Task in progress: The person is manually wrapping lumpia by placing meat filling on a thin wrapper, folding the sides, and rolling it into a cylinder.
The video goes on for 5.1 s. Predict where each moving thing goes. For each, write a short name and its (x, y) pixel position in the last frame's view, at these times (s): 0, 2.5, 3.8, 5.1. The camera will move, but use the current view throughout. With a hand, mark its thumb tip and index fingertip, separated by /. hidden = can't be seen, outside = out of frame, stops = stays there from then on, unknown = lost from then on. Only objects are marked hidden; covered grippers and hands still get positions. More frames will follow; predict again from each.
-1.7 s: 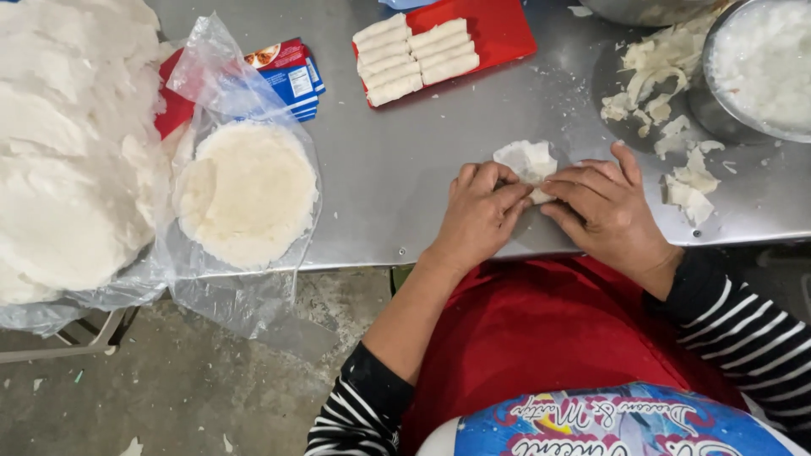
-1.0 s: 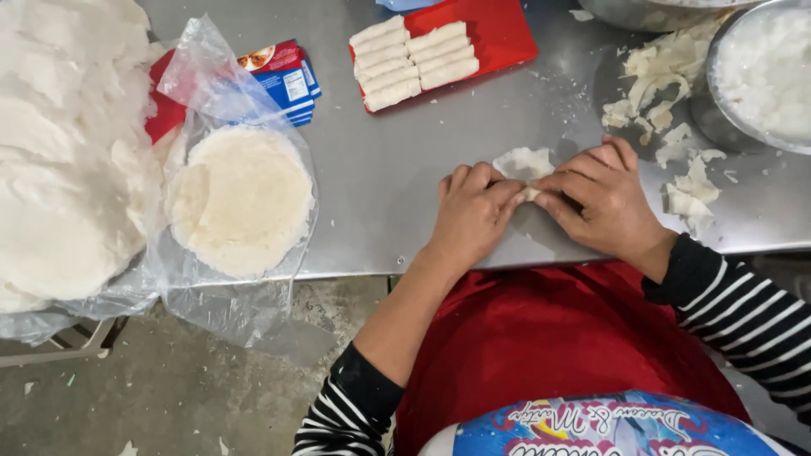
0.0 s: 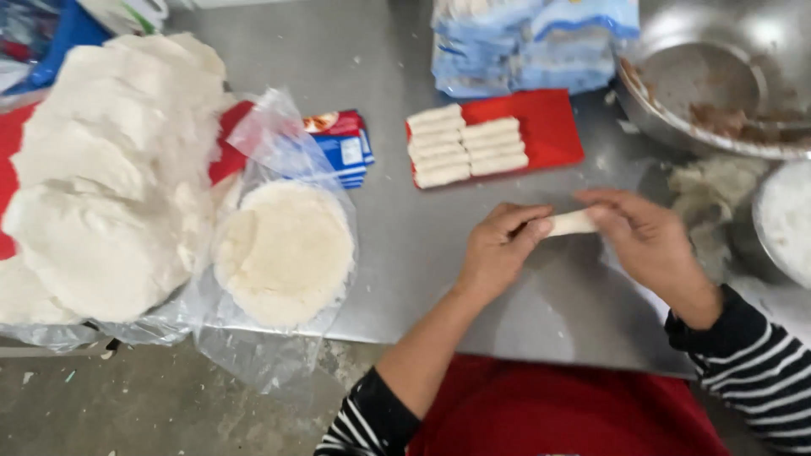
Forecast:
rolled lumpia: (570, 223) (497, 116) stops
stack of round lumpia wrappers: (284, 252) (284, 252) (286, 249) (271, 223)
left hand: (545, 225)/(549, 208) outside (333, 294)/(299, 261) (266, 242)/(269, 242)
right hand: (590, 218)/(579, 196) (558, 308)/(566, 273) (539, 300)/(545, 274) (547, 301)/(547, 283)

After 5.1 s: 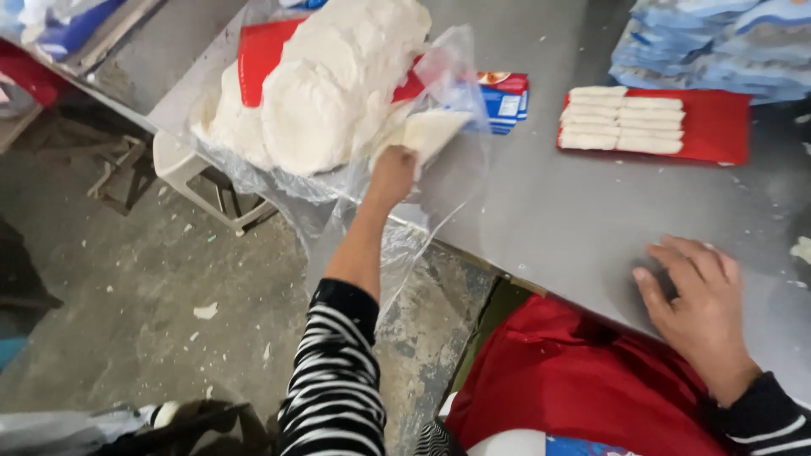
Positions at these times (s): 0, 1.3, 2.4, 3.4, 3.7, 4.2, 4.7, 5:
stack of round lumpia wrappers: (422, 139) (659, 237) (622, 235) (618, 244) (611, 244) (619, 247) (629, 257) (632, 264)
left hand: (411, 154)/(411, 159) (640, 315)/(672, 292) (677, 307)/(663, 253) (651, 274)/(659, 265) (639, 251)/(648, 242) (677, 270)/(668, 242) (661, 273)/(679, 259) (654, 274)/(665, 266)
right hand: (643, 269)/(649, 252) (799, 275)/(702, 251) (689, 281)/(686, 285) (675, 274)/(678, 268) (679, 279)/(686, 276) (678, 268)/(681, 275) (695, 278)/(707, 262) (709, 276)/(707, 271)

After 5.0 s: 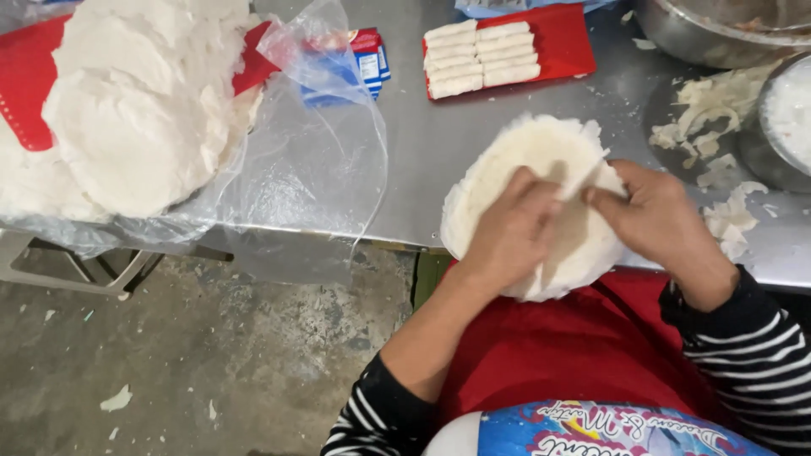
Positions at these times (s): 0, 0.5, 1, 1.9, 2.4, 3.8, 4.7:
stack of round lumpia wrappers: (526, 203) (524, 227) (365, 173) (362, 165) stops
thin stack of round lumpia wrappers: hidden (611, 221) (740, 189) (576, 164) (683, 208) (576, 187) (542, 181)
left hand: (547, 207)/(553, 195) (490, 180)/(496, 160) (337, 158)/(297, 127) (584, 239)/(575, 238) (640, 206)/(633, 210) (505, 234)/(498, 211) (582, 244)/(574, 222)
right hand: (591, 193)/(589, 187) (648, 158)/(668, 184) (732, 155)/(733, 134) (625, 264)/(606, 278) (674, 231)/(697, 175) (529, 239)/(531, 228) (624, 223)/(609, 196)

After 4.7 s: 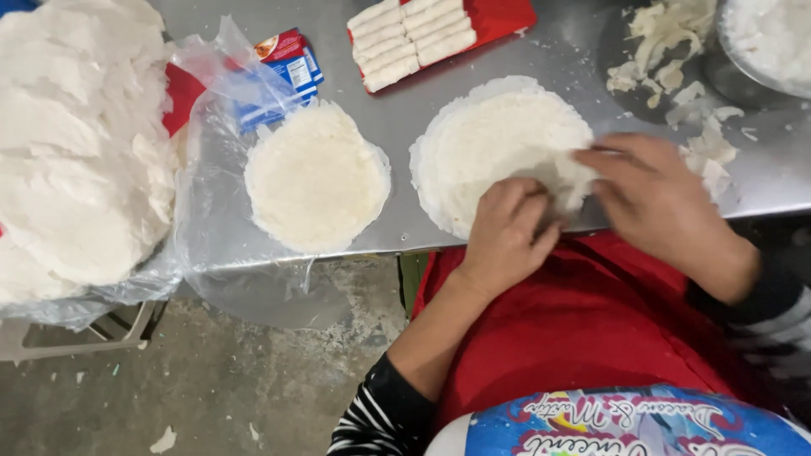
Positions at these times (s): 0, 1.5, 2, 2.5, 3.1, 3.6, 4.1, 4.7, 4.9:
thin stack of round lumpia wrappers: (504, 157) (563, 128) (518, 151) (512, 149) (515, 146) (531, 162) (530, 162) (609, 197) (580, 159)
left hand: (558, 217)/(546, 195) (466, 105)/(469, 105) (463, 207)/(448, 178) (517, 232)/(509, 194) (545, 214)/(536, 214) (573, 223)/(573, 203) (568, 207)/(573, 170) (523, 235)/(540, 197) (503, 168)/(500, 172)

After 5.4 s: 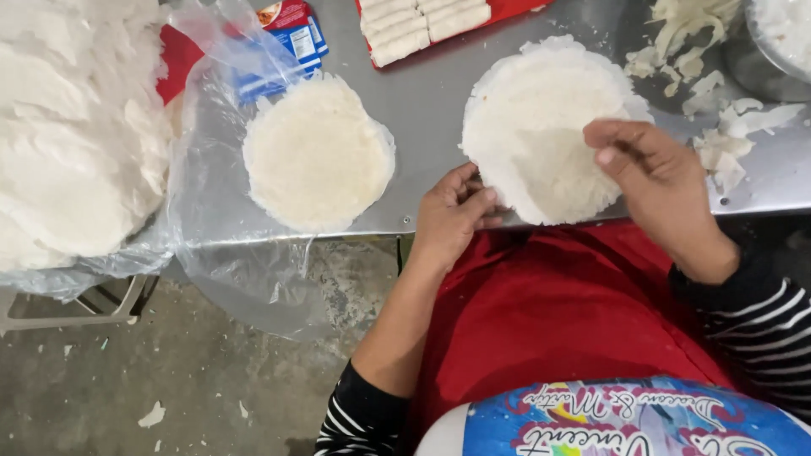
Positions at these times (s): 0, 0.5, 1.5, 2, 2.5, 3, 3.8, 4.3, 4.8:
thin stack of round lumpia wrappers: (555, 130) (560, 129) (579, 133) (576, 134) (578, 138) (556, 139) (557, 153) (556, 152) (551, 162)
left hand: (492, 191)/(483, 163) (477, 167)/(467, 153) (522, 176)/(514, 153) (521, 173)/(514, 148) (521, 169)/(514, 148) (513, 218)/(516, 176) (574, 245)/(564, 214) (607, 238)/(586, 188) (601, 197)/(598, 160)
right hand: (597, 154)/(590, 134) (526, 220)/(526, 205) (542, 173)/(538, 170) (543, 168)/(542, 170) (542, 164)/(535, 156) (730, 118)/(713, 154) (628, 193)/(617, 202) (630, 196)/(621, 208) (618, 211)/(618, 232)

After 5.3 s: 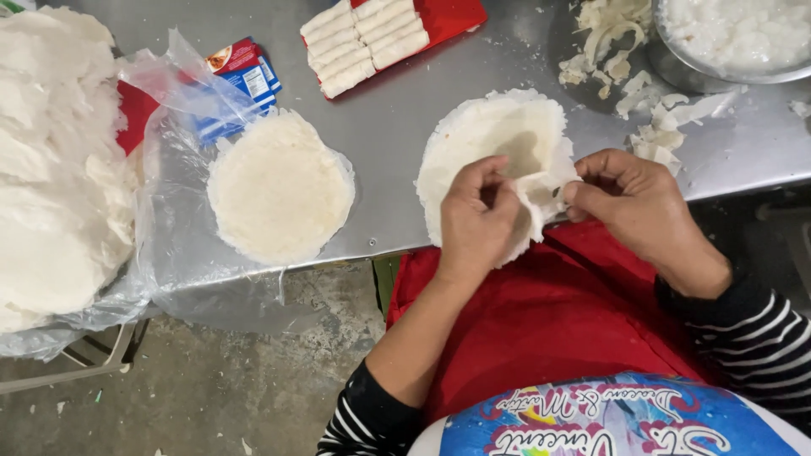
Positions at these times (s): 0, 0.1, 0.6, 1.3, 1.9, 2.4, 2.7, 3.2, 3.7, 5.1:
thin stack of round lumpia wrappers: (495, 174) (495, 176) (499, 166) (510, 175) (505, 176) (493, 186) (504, 189) (504, 196) (511, 201) (520, 191)
left hand: (511, 190)/(514, 161) (520, 189)/(515, 154) (534, 176)/(542, 153) (519, 180)/(536, 156) (495, 183)/(515, 161) (486, 174)/(496, 143) (499, 195)/(511, 165) (456, 176)/(467, 151) (495, 177)/(482, 130) (512, 157)/(513, 126)
right hand: (564, 190)/(568, 185) (562, 188)/(560, 184) (569, 170)/(561, 158) (547, 174)/(551, 172) (547, 162)/(556, 169) (550, 170)/(555, 151) (557, 162)/(547, 147) (548, 166)/(538, 149) (534, 160)/(520, 157) (532, 138)/(536, 138)

